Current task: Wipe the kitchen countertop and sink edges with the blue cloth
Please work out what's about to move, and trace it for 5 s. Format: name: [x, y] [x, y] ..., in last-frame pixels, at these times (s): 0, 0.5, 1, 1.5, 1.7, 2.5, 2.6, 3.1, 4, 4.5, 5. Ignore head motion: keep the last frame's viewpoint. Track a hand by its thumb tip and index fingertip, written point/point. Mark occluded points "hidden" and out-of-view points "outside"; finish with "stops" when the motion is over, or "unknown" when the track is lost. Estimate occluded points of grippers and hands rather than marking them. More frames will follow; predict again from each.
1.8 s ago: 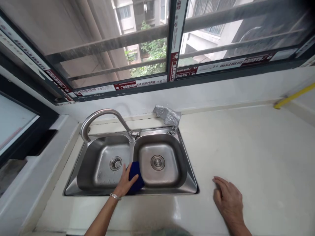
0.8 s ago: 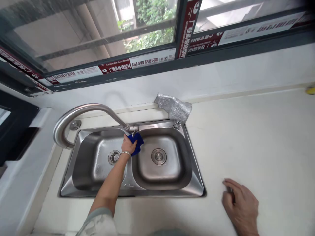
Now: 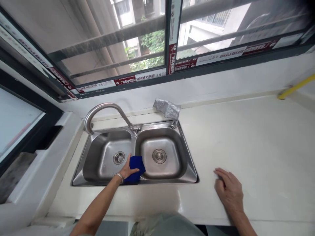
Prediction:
blue cloth: [135, 168] [134, 172] [136, 163] [134, 164] [135, 169] [137, 143] [138, 142] [136, 154] [153, 125] [163, 126] [154, 129]
left hand: [138, 170]/[131, 154] [136, 175]/[131, 161] [139, 160]/[130, 153] [138, 163]/[130, 154] [138, 171]/[131, 157] [139, 142]/[128, 136] [139, 140]/[128, 135] [136, 154]/[130, 147] [156, 128]/[149, 120] [165, 131]/[165, 123] [152, 131]/[155, 125]

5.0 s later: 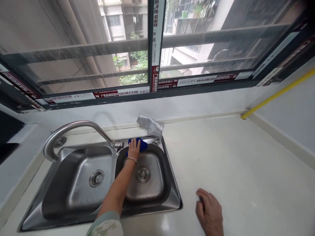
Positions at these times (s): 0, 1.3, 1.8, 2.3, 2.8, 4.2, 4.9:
blue cloth: [137, 146] [161, 148] [172, 160] [170, 149] [168, 141] [185, 197] [191, 150]
left hand: [136, 148]/[139, 141] [161, 158]/[158, 145] [172, 169]/[169, 153] [172, 153]/[168, 142] [171, 143]/[166, 135] [194, 216]/[201, 200] [200, 156]/[199, 147]
right hand: [201, 203]/[197, 194] [201, 201]/[197, 193] [200, 202]/[197, 194] [200, 202]/[197, 195] [201, 201]/[197, 194] [233, 220]/[229, 207] [234, 219]/[230, 205]

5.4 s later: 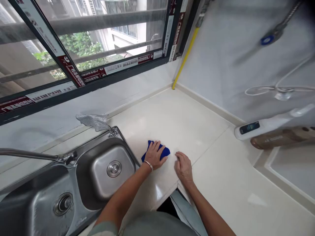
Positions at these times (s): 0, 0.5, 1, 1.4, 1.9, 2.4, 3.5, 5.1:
blue cloth: [156, 152] [162, 188] [171, 169] [182, 150] [181, 153] [236, 177] [217, 124] [232, 207]
left hand: [167, 158]/[165, 146] [175, 204]/[179, 188] [183, 179]/[185, 168] [189, 153]/[188, 142] [143, 149]/[140, 142] [144, 143]/[137, 138] [142, 146]/[136, 139] [145, 146]/[138, 139]
right hand: [179, 162]/[176, 156] [182, 162]/[177, 159] [199, 161]/[192, 160] [208, 172]/[204, 168] [174, 159]/[172, 148] [227, 181]/[229, 170] [207, 123]/[212, 119] [219, 218]/[209, 199]

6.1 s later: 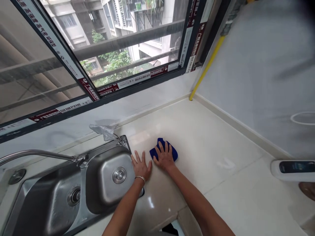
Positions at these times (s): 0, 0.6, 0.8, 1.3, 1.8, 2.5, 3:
blue cloth: [163, 151] [215, 212] outside [268, 224] [278, 191] [257, 206] [237, 184]
right hand: [154, 158]/[155, 147] [204, 218]/[200, 199] outside [252, 218]/[257, 205] [257, 180]/[272, 177] [237, 196]/[250, 190] [222, 179]/[231, 171]

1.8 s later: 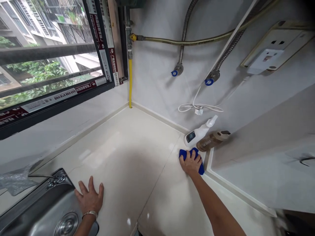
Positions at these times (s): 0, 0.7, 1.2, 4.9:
blue cloth: [192, 159] [185, 177] [173, 167] [96, 137]
right hand: [182, 157]/[188, 151] [175, 176]/[180, 167] [165, 168]/[168, 159] [91, 146]/[94, 136]

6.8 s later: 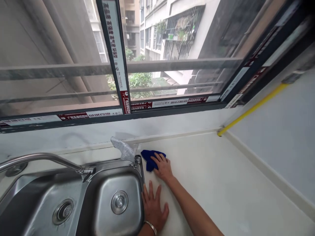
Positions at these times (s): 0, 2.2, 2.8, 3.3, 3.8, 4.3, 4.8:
blue cloth: [153, 159] [155, 153] [156, 194] outside outside outside outside
right hand: [155, 169]/[151, 157] [147, 159]/[147, 151] [158, 207]/[149, 190] outside outside outside outside

